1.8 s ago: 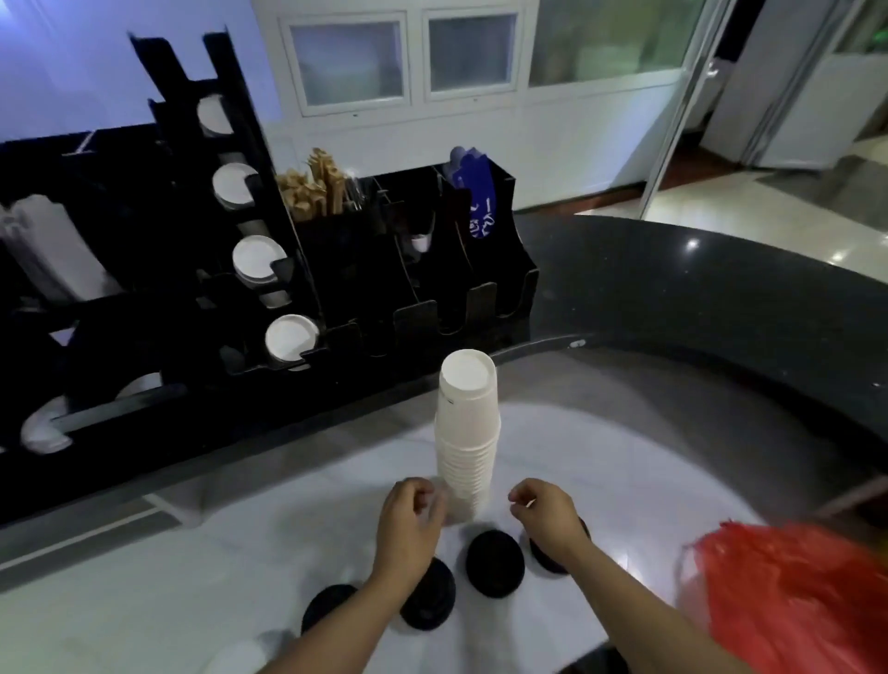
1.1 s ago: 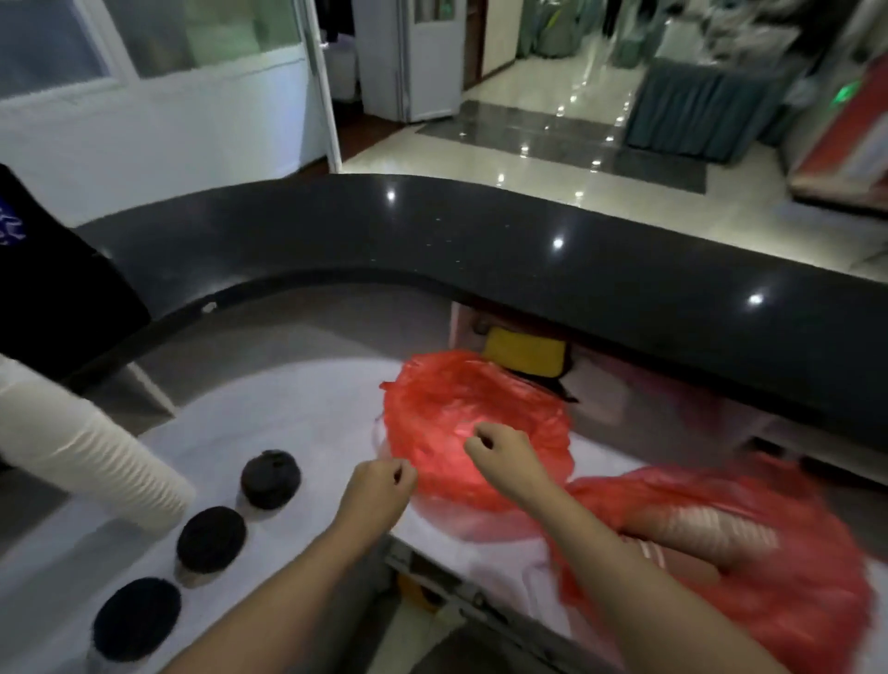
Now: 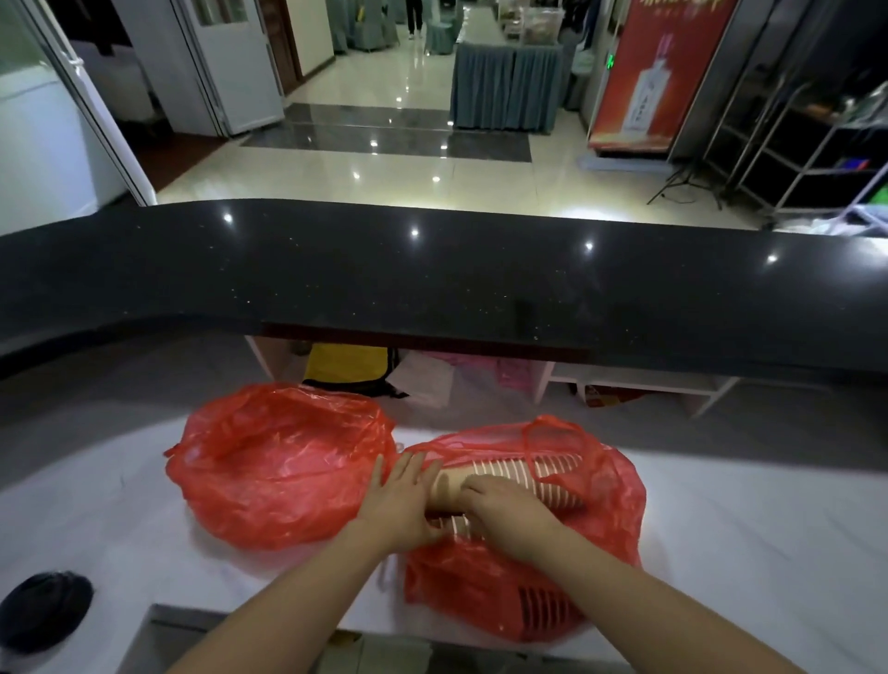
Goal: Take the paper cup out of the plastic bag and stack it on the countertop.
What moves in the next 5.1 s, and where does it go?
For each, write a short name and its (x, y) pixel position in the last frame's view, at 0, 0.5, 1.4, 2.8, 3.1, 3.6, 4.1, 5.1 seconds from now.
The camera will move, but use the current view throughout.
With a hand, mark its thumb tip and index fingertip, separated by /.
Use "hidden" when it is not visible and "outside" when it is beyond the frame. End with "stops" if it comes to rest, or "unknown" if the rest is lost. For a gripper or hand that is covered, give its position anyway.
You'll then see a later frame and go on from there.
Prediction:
tall stack of tan paper cups: (502, 482) (489, 491) (423, 439) outside outside outside outside outside
red plastic bag: (527, 528) (513, 523) (499, 522) stops
left hand: (452, 526)/(437, 453) (424, 519)/(410, 454) (368, 420)/(356, 402) outside outside outside outside (342, 604)/(344, 644)
right hand: (473, 516)/(461, 500) (465, 509)/(447, 459) (466, 486)/(463, 407) outside outside outside outside (466, 539)/(491, 553)

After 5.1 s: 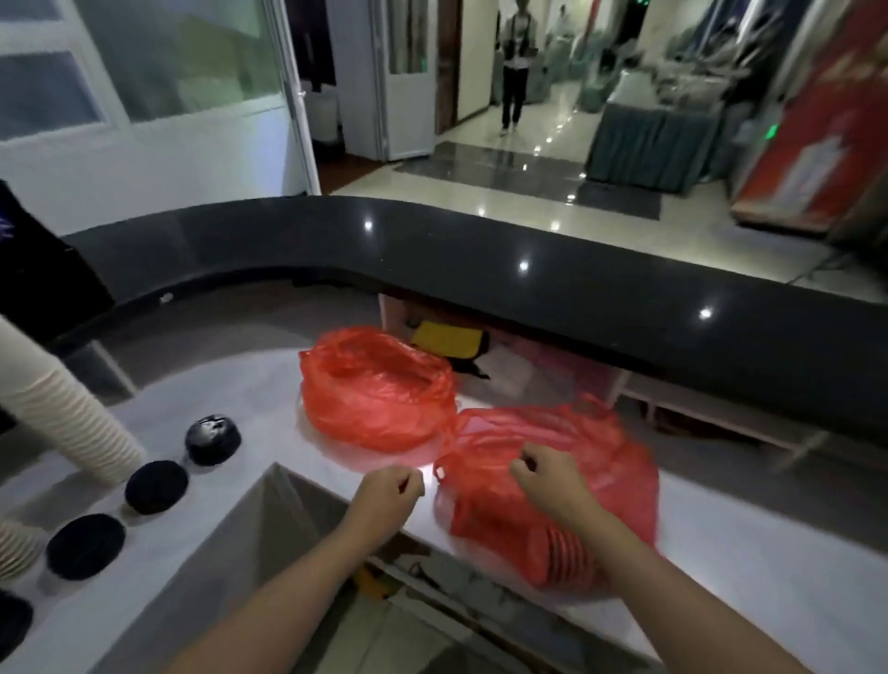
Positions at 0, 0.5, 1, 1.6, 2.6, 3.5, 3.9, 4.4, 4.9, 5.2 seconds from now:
short stack of brown ribbed cups: hidden (522, 493) (482, 487) (499, 429) (274, 454) outside outside outside stops
red plastic bag: (548, 493) (546, 497) (546, 502) (545, 516) (549, 488) stops
left hand: (415, 478)/(410, 502) (526, 558)/(532, 538) (473, 533)/(470, 521) (467, 504)/(474, 496) (255, 469)/(211, 445) outside outside outside outside (197, 546)/(211, 545)
right hand: (517, 464)/(536, 475) (552, 476)/(562, 488) (490, 510)/(481, 468) (485, 440)/(506, 406) (321, 485)/(338, 413) outside outside outside (78, 566)/(93, 570) (265, 519)/(277, 533)

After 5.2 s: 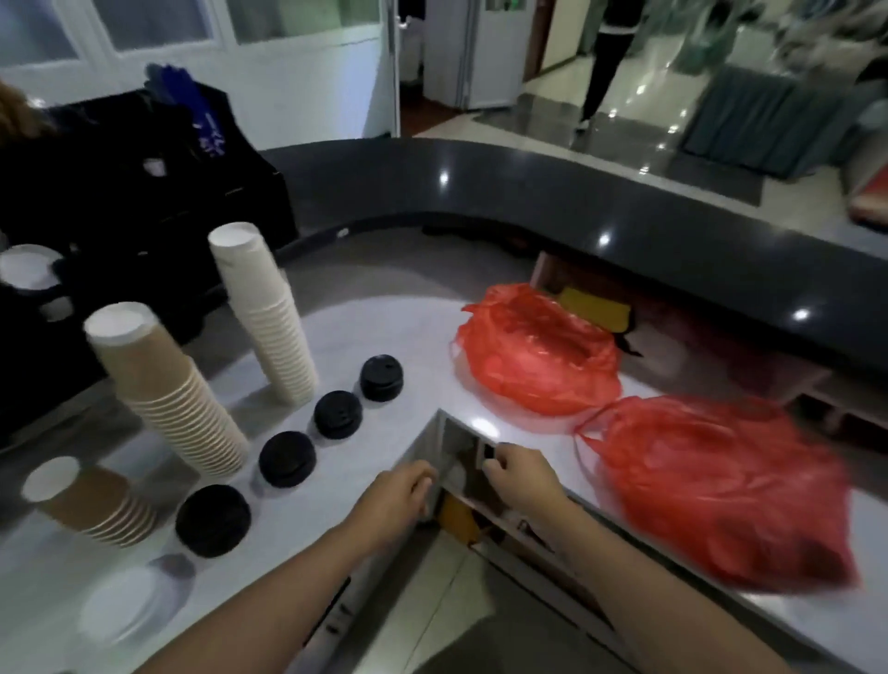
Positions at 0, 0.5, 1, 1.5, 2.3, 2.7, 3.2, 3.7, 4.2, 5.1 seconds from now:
stack of black paper cups: (765, 563) (765, 563) (765, 563) (787, 548) (747, 513) (746, 514) (752, 522) (743, 505) (744, 462) (618, 390)
red plastic bag: (721, 486) (721, 486) (687, 486) (672, 482) (657, 482) (671, 486) (681, 507) (688, 486) (738, 483) (820, 475)
left hand: (428, 479)/(439, 480) (689, 498)/(698, 485) (738, 480)/(745, 473) (801, 530)/(793, 506) (773, 563)/(788, 557) (775, 588)/(798, 578) (729, 518)/(729, 514) (739, 508)/(717, 493) (711, 445)/(711, 439) (628, 439)/(599, 389)
right hand: (491, 465)/(504, 480) (747, 484)/(721, 446) (828, 572)/(833, 549) (819, 546)/(811, 545) (809, 527)/(812, 528) (779, 522)/(762, 495) (778, 518)/(785, 484) (777, 491)/(799, 470) (804, 437)/(808, 427) (623, 393)/(619, 364)

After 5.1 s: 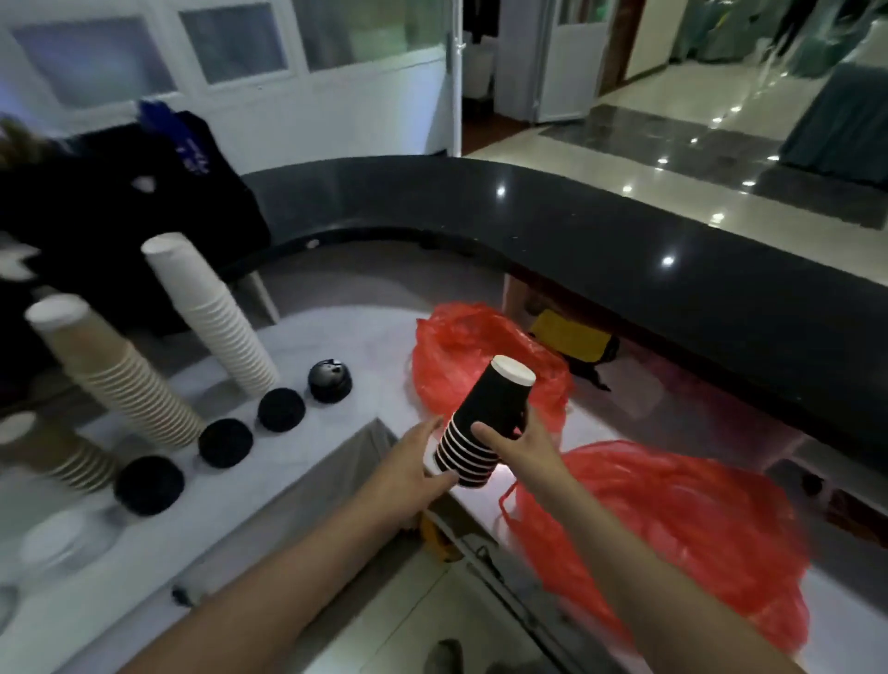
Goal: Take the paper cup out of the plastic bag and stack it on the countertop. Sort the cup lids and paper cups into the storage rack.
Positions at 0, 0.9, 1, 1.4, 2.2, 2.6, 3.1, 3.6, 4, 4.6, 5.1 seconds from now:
stack of black paper cups: (484, 421) outside outside outside outside stops
left hand: (463, 473)/(456, 417) outside outside outside outside outside outside outside outside outside outside
right hand: (472, 424)/(501, 393) outside outside outside outside outside outside outside outside outside outside

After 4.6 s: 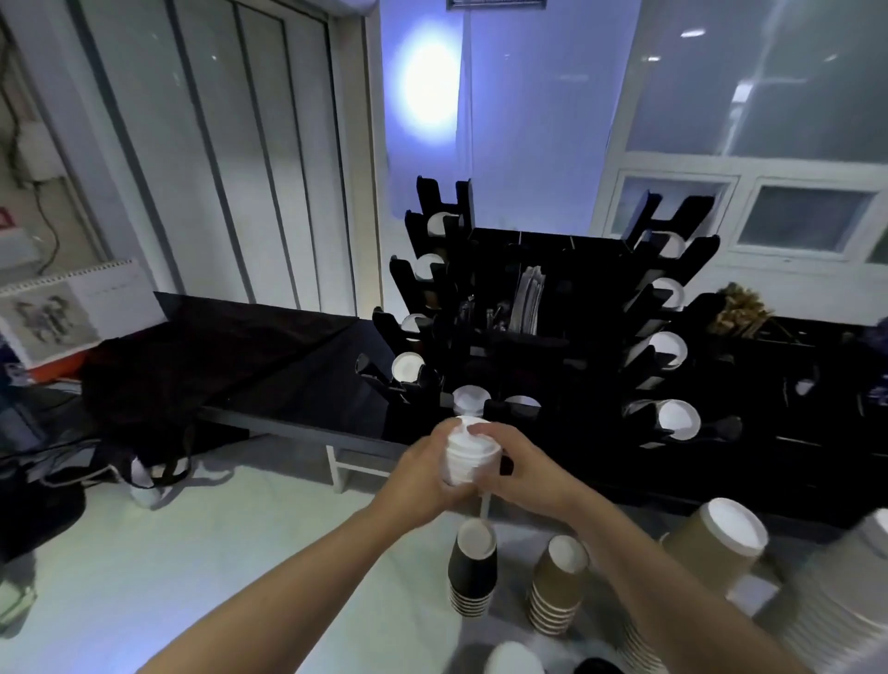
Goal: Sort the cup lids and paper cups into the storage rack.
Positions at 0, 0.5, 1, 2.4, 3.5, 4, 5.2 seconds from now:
stack of white cup lids: (470, 453) (477, 420) (487, 358) (471, 391) stops
stack of white cup lids: (513, 660) hidden hidden hidden outside (500, 671) (528, 366)
left hand: (484, 487)/(463, 419) (481, 452)/(476, 382) (431, 377)/(435, 356) (422, 392)/(431, 358) (440, 670)/(459, 654) (432, 665)/(453, 651) (471, 411)/(482, 373)
right hand: (473, 473)/(470, 427) (477, 451)/(469, 390) (477, 383)/(485, 336) (469, 397)/(476, 368) outside/(505, 643) outside/(502, 635) (516, 391)/(530, 343)

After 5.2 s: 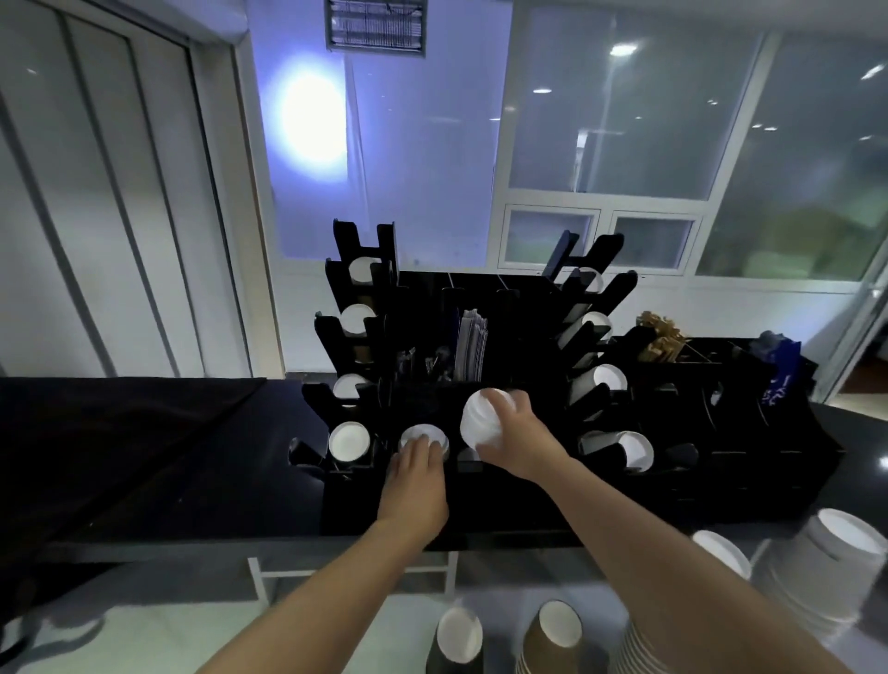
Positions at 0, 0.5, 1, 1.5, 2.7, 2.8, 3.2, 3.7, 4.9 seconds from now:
stack of white cup lids: (484, 418) (482, 425) (475, 444) (487, 446) stops
stack of black cup lids: outside outside outside outside outside outside (591, 557) (549, 425) (545, 444)
left hand: (432, 482)/(437, 435) (434, 485)/(420, 439) (440, 483)/(434, 448) (500, 578)/(484, 601) outside outside (538, 551)/(540, 539) (490, 456)/(486, 454) (487, 462)/(487, 453)
right hand: (477, 449)/(484, 394) (477, 454)/(484, 405) (477, 449)/(478, 428) (549, 547)/(542, 537) outside outside (565, 598)/(595, 532) (531, 449)/(544, 399) (522, 450)/(532, 438)

